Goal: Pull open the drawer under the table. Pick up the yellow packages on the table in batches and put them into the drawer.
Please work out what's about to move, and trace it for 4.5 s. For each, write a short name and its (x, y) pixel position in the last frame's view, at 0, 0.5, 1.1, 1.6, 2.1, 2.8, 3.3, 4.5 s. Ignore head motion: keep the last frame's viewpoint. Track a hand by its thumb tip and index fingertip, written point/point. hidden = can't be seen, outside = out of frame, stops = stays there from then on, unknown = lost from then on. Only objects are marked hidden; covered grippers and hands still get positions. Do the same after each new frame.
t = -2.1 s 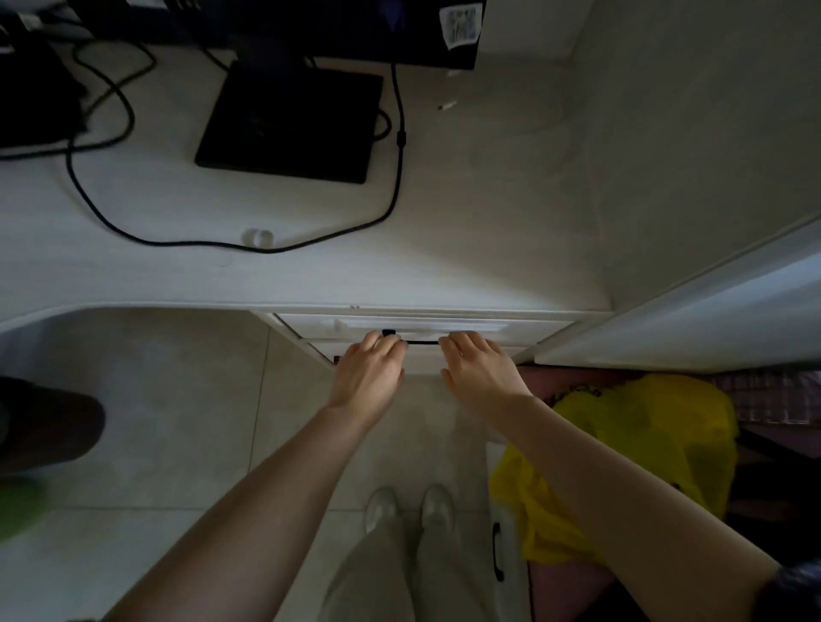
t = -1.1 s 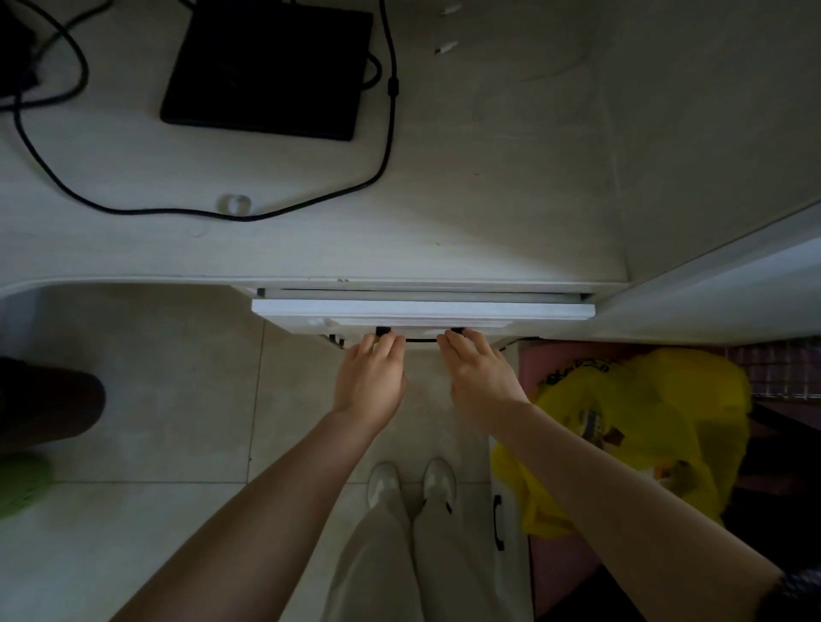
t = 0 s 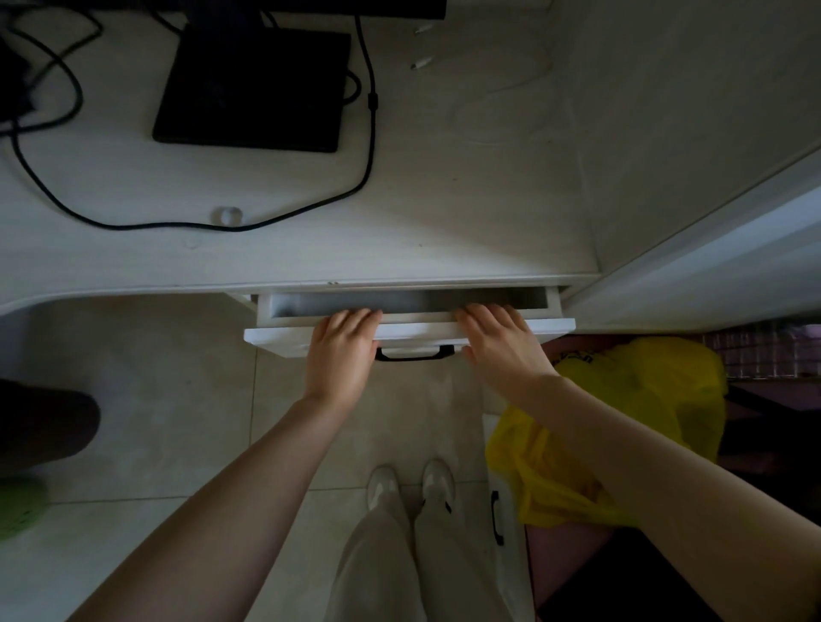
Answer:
white drawer with black handle: (410, 317) (411, 351) (413, 390) (414, 387) (422, 356) (422, 356) hidden hidden
left hand: (369, 355)/(372, 320) (370, 430)/(373, 393) (374, 549)/(382, 503) (376, 521)/(383, 483) (252, 562)/(254, 523) outside outside outside
right hand: (469, 350)/(459, 309) (501, 435)/(473, 390) (509, 518)/(471, 470) (493, 513)/(468, 479) (354, 499)/(338, 463) outside outside outside

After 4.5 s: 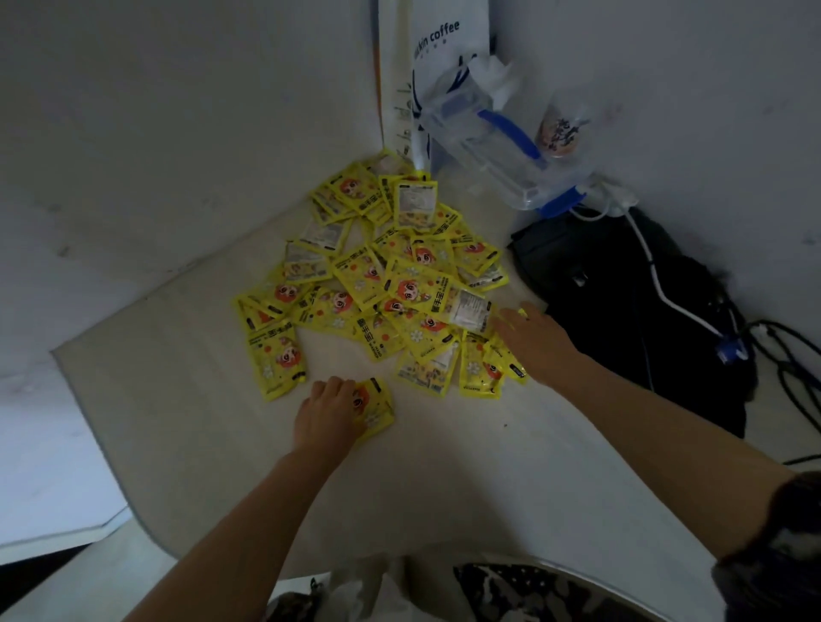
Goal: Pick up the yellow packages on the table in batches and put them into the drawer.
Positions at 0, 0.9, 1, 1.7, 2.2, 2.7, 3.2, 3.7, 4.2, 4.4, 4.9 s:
bunch of yellow packets: (363, 409) (320, 386) (306, 369) (275, 362) (284, 365) (283, 360) (339, 300) (351, 282) (353, 279) (362, 278) (372, 264)
bunch of yellow packets: (414, 287) (414, 287) (414, 287) (414, 286) (413, 286) (422, 290) (519, 330) (520, 348) (508, 351) (506, 352) (502, 339)
left hand: (366, 417)/(353, 378) (322, 377)/(307, 369) (307, 365)/(289, 359) (272, 354)/(246, 365) (290, 365)/(261, 364) (294, 357)/(253, 349) (359, 298)/(344, 298) (369, 279)/(350, 280) (376, 272)/(346, 280) (384, 268)/(353, 282) (391, 255)/(359, 261)
right hand: (526, 340)/(500, 308) (479, 332)/(476, 310) (461, 320)/(456, 297) (408, 287)/(420, 264) (404, 290)/(421, 278) (410, 289)/(415, 253) (503, 316)/(514, 310) (511, 334)/(521, 340) (495, 340)/(511, 346) (494, 340)/(509, 344) (493, 329)/(506, 329)

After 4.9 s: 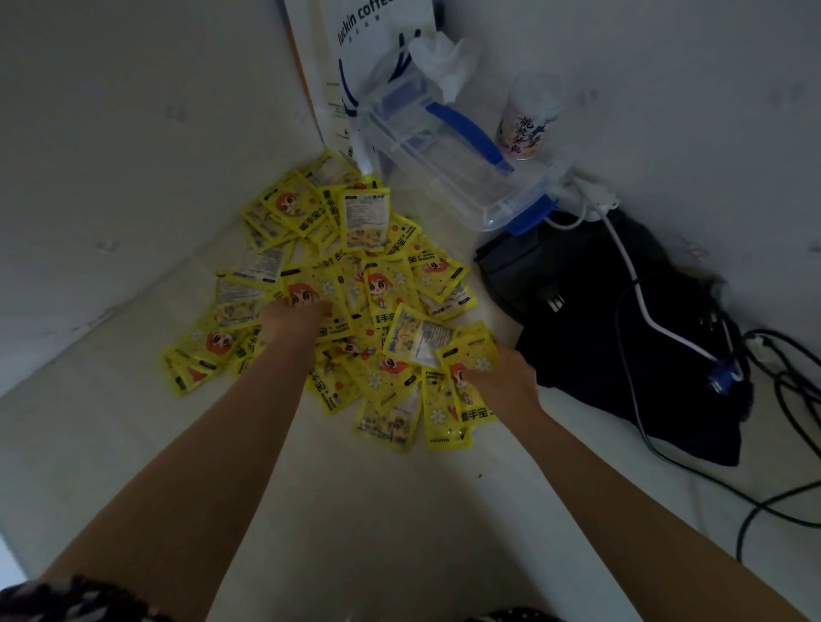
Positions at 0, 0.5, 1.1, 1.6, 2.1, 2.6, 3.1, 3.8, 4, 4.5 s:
bunch of yellow packets: (317, 301) (333, 355) (388, 563) outside outside outside outside outside outside outside
bunch of yellow packets: (472, 373) (493, 378) outside outside outside outside outside outside outside outside
left hand: (335, 294)/(300, 299) (355, 354)/(340, 350) (399, 580)/(390, 549) outside outside outside outside outside outside outside
right hand: (460, 368)/(476, 363) (483, 367)/(499, 359) (511, 603)/(531, 613) outside outside outside outside outside outside outside

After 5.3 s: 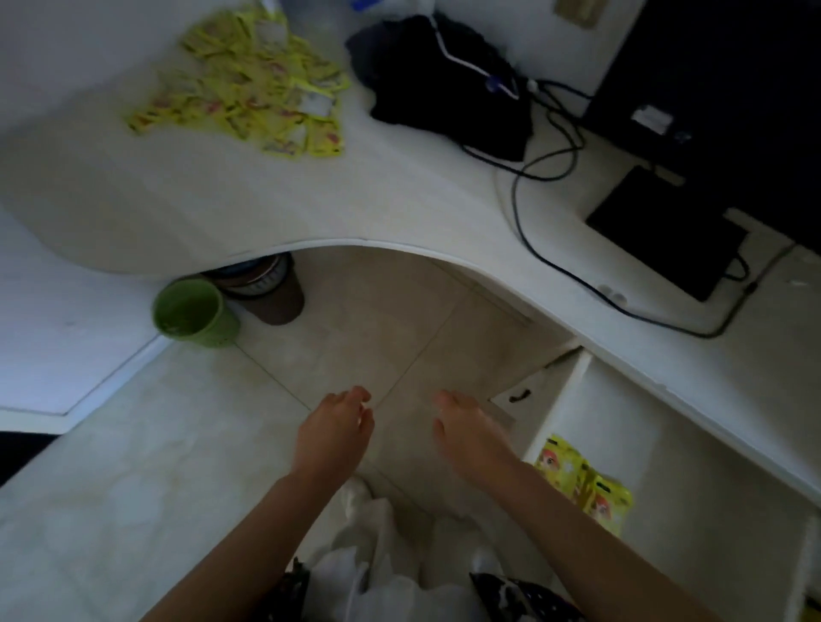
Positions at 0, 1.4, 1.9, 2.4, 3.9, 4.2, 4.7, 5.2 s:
bunch of yellow packets: hidden (159, 134) (159, 134) (175, 137) (169, 148) (168, 150) (162, 145) (158, 123)
bunch of yellow packets: (314, 103) (314, 103) (304, 101) (314, 115) (334, 148) (339, 158) (330, 148) (326, 108)
left hand: (370, 401)/(371, 389) (217, 126)/(219, 125) (154, 89)/(152, 89) (166, 98)/(150, 104) (151, 121)/(139, 117) (150, 118)/(135, 107) (151, 115)/(126, 103) (155, 85)/(148, 90)
right hand: (439, 414)/(437, 399) (286, 115)/(291, 118) (299, 92)/(301, 88) (308, 96)/(314, 80) (320, 129)/(331, 122) (324, 134)/(346, 132) (324, 130)/(324, 107) (309, 82)/(316, 81)

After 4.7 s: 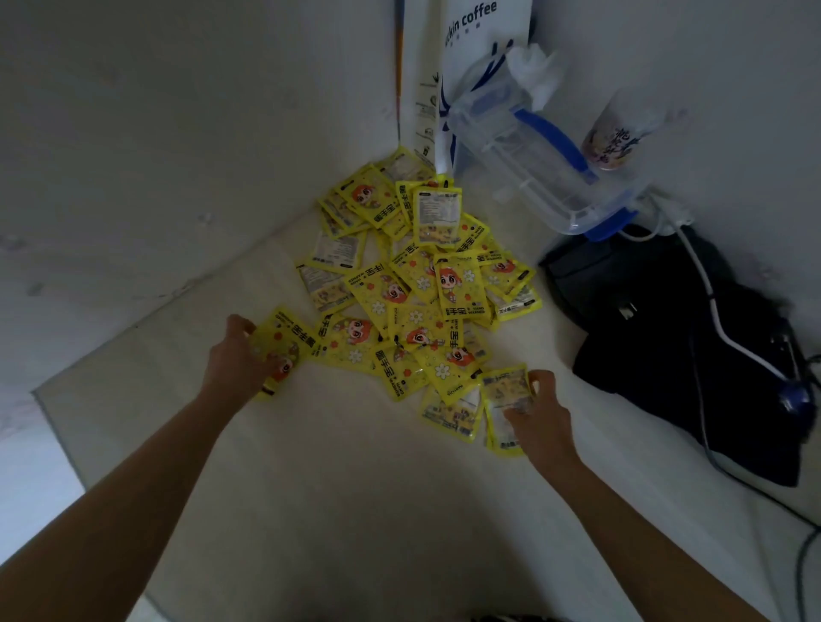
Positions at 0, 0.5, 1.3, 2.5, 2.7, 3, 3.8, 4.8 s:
bunch of yellow packets: (278, 349) (284, 341) (364, 293) (367, 382) (380, 451) (400, 552) outside outside
bunch of yellow packets: (508, 409) (515, 360) (465, 279) (513, 388) (518, 482) outside outside outside
left hand: (284, 357)/(253, 335) (302, 347)/(289, 341) (381, 290)/(369, 287) (387, 388)/(376, 377) (393, 466)/(383, 444) (413, 578)/(402, 546) outside outside
right hand: (517, 412)/(523, 382) (516, 359)/(521, 348) (463, 282)/(469, 273) (509, 391)/(507, 369) (518, 489)/(520, 462) outside outside outside

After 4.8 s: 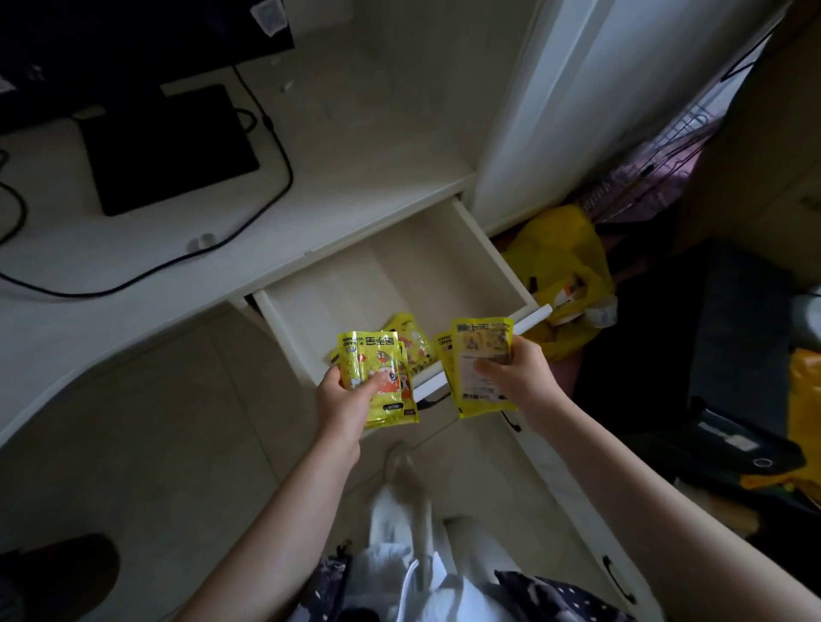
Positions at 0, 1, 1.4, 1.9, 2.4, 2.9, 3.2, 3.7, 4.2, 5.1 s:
bunch of yellow packets: (377, 377) (423, 320) (420, 328) (425, 327) (425, 327) (425, 327) (425, 327) hidden hidden hidden
bunch of yellow packets: (478, 367) (457, 303) (462, 312) (463, 310) (464, 304) (464, 304) (464, 304) hidden hidden hidden
left hand: (388, 375)/(373, 367) (433, 309)/(411, 323) (429, 318)/(407, 329) (407, 337)/(390, 334) (359, 379)/(351, 368) (232, 561)/(223, 545) outside outside outside outside
right hand: (476, 365)/(473, 350) (456, 292)/(456, 287) (465, 302)/(461, 301) (478, 303)/(477, 296) (418, 328)/(410, 315) (300, 467)/(296, 455) (168, 576)/(171, 559) outside outside outside

